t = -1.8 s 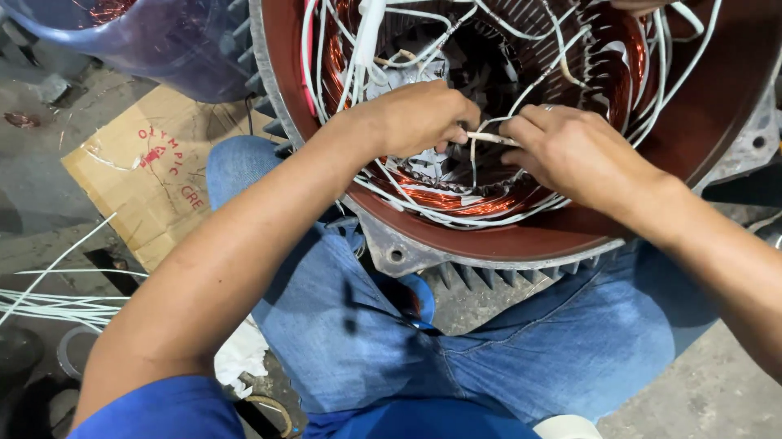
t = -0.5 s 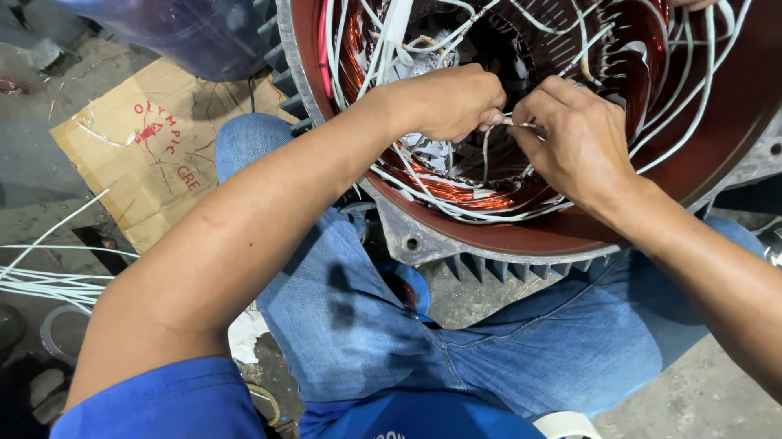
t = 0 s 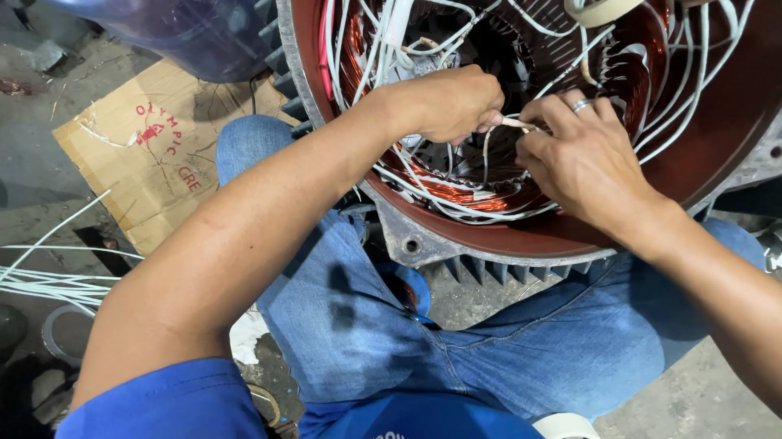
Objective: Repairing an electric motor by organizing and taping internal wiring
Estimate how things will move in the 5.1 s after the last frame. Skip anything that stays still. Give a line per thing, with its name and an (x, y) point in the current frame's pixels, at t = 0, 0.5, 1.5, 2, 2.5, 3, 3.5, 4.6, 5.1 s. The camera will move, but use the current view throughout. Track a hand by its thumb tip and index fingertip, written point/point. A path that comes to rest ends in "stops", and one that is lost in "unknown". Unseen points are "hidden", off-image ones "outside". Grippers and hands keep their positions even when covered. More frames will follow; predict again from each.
white wire splice with beige tape: (516, 123) (519, 127) (523, 122) (511, 143) (516, 131) (508, 120) (526, 132) (584, 149) (526, 183)
left hand: (497, 119)/(477, 137) (485, 148)/(496, 123) (497, 124)/(488, 139) (499, 131)/(489, 148) (502, 139)/(488, 137) (501, 129)/(499, 130) (501, 81)/(502, 73) (521, 157)/(512, 151) (494, 29)/(519, 47)
right hand: (522, 161)/(529, 150) (544, 115)/(539, 107) (520, 142)/(517, 112) (514, 150)/(504, 164) (513, 146)/(519, 130) (518, 131)/(522, 133) (565, 128)/(584, 125) (634, 411)/(613, 390) unknown

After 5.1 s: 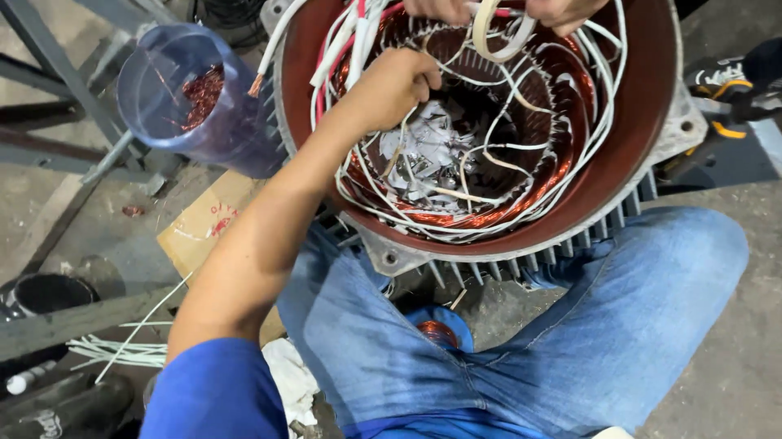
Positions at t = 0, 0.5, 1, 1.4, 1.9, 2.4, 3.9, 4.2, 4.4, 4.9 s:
masking tape roll: (612, 434) (622, 259) (441, 113) (451, 109) (447, 145) (456, 149) hidden (605, 205) (591, 209) (554, 164)
soldering iron with black handle: hidden hidden hidden hidden hidden hidden (376, 147) (376, 147) (376, 147) (347, 165)
white wire with soldered splice: hidden hidden hidden (441, 175) (432, 167) (421, 158) hidden hidden hidden hidden
left hand: (421, 94)/(444, 101) (387, 120)/(373, 122) (395, 138)/(396, 131) (388, 142)/(388, 130) (404, 148)/(412, 147) (391, 135)/(395, 137) (340, 161)/(335, 153) (371, 189)/(356, 188) (370, 197)/(357, 191) (356, 192)/(352, 211)

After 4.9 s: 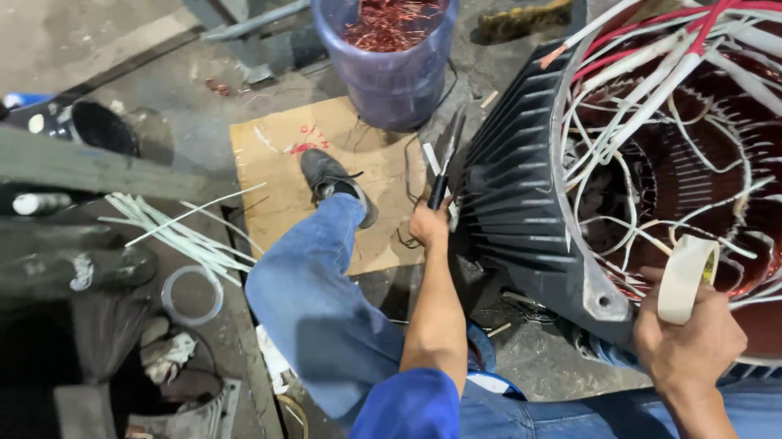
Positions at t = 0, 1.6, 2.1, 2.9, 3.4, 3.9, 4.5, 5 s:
masking tape roll: (686, 278) hidden (693, 340) (635, 292) (707, 309) (657, 197) (665, 213) (698, 205)
soldering iron with black handle: (446, 163) (287, 125) (292, 118) (306, 90) stops
left hand: (452, 197)/(433, 211) (336, 131)/(325, 130) (343, 155)/(338, 151) (490, 383)/(482, 373) (447, 349)/(446, 345) (601, 167)/(604, 170) (591, 176)/(588, 173) (593, 173)/(592, 172)

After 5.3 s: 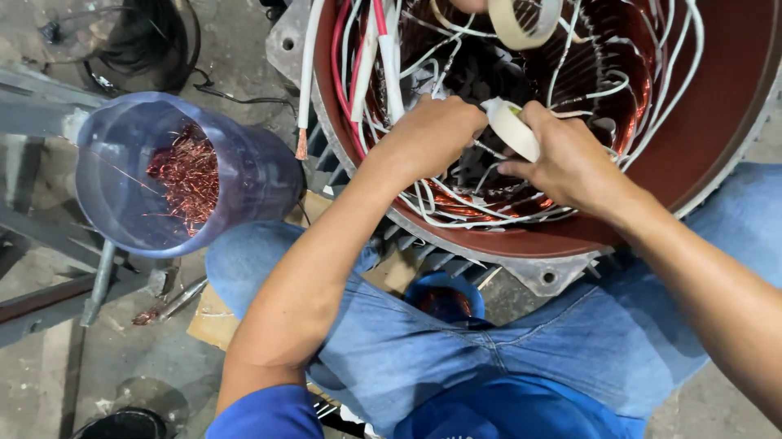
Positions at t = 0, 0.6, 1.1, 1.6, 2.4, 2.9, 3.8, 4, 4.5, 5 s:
masking tape roll: (513, 129) (526, 102) (536, 109) (511, 113) (503, 115) (507, 116) (507, 123) (527, 102) (537, 93) (524, 89)
left hand: (467, 147)/(465, 150) (445, 137)/(450, 147) (442, 132)/(470, 140) (466, 135)/(472, 118) (484, 150)/(468, 138) (478, 141)/(472, 144) (478, 157)/(468, 149) (468, 146)/(470, 148) (512, 120)/(496, 127) (513, 100)/(516, 111)
right hand: (496, 176)/(512, 138) (513, 149)/(518, 121) (524, 108)/(511, 104) (506, 115)/(495, 111) (500, 120)/(493, 120) (502, 120)/(496, 116) (495, 147)/(491, 119) (517, 124)/(515, 103) (518, 112)/(524, 87) (512, 133)/(527, 83)

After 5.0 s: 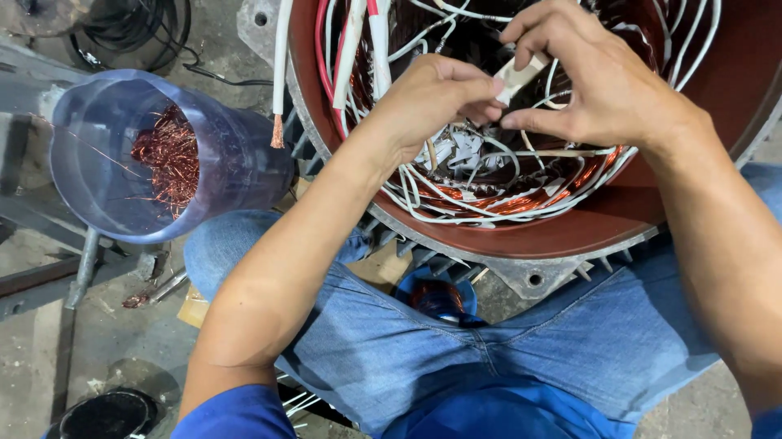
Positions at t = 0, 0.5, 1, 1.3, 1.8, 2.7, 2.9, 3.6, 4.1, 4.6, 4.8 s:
masking tape roll: (519, 76) (505, 75) (495, 100) (508, 84) (499, 96) (521, 53) (485, 104) (477, 89) (544, 88) (510, 105) (506, 106)
left hand: (507, 87)/(510, 99) (502, 69)/(502, 94) (495, 78)/(484, 97) (507, 78)/(502, 66) (507, 75)/(501, 74) (437, 117)/(455, 113) (440, 110)/(465, 108) (443, 111)/(461, 115) (435, 115)/(452, 127) (481, 140)/(471, 100) (479, 141)/(470, 106)
right hand: (505, 123)/(522, 69) (493, 98)/(505, 84) (508, 90)/(517, 84) (519, 78)/(526, 72) (527, 83)/(532, 73) (519, 105)/(513, 38) (469, 145)/(469, 119) (475, 146)/(473, 141) (553, 108)/(531, 72) (523, 120)/(489, 105) (518, 119)/(485, 104)

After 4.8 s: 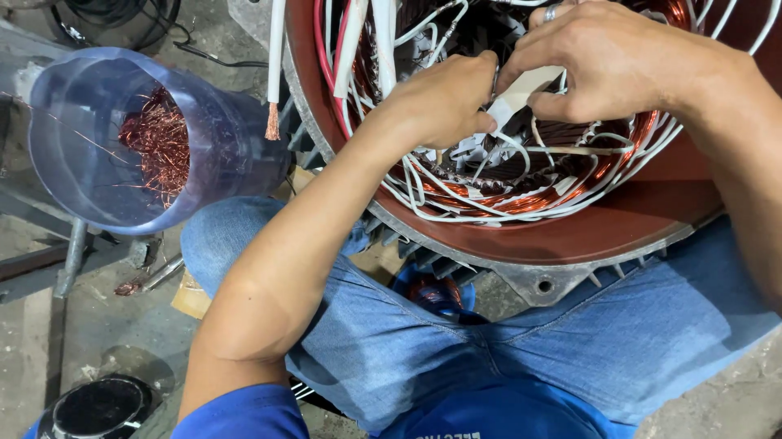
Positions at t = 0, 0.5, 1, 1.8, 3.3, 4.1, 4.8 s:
masking tape roll: (525, 93) (524, 93) (525, 93) hidden (475, 142) (457, 141) (486, 159)
left hand: (494, 130)/(485, 92) (489, 129)/(484, 93) (490, 133)/(484, 94) (492, 107)/(514, 97) (483, 114)/(490, 106) (468, 103)/(464, 117) (486, 89)/(490, 102)
right hand: (538, 107)/(502, 90) (537, 104)/(505, 91) (539, 102)/(501, 91) (515, 108)/(504, 98) (501, 138)/(501, 124) (495, 140)/(472, 138) (499, 121)/(491, 106)

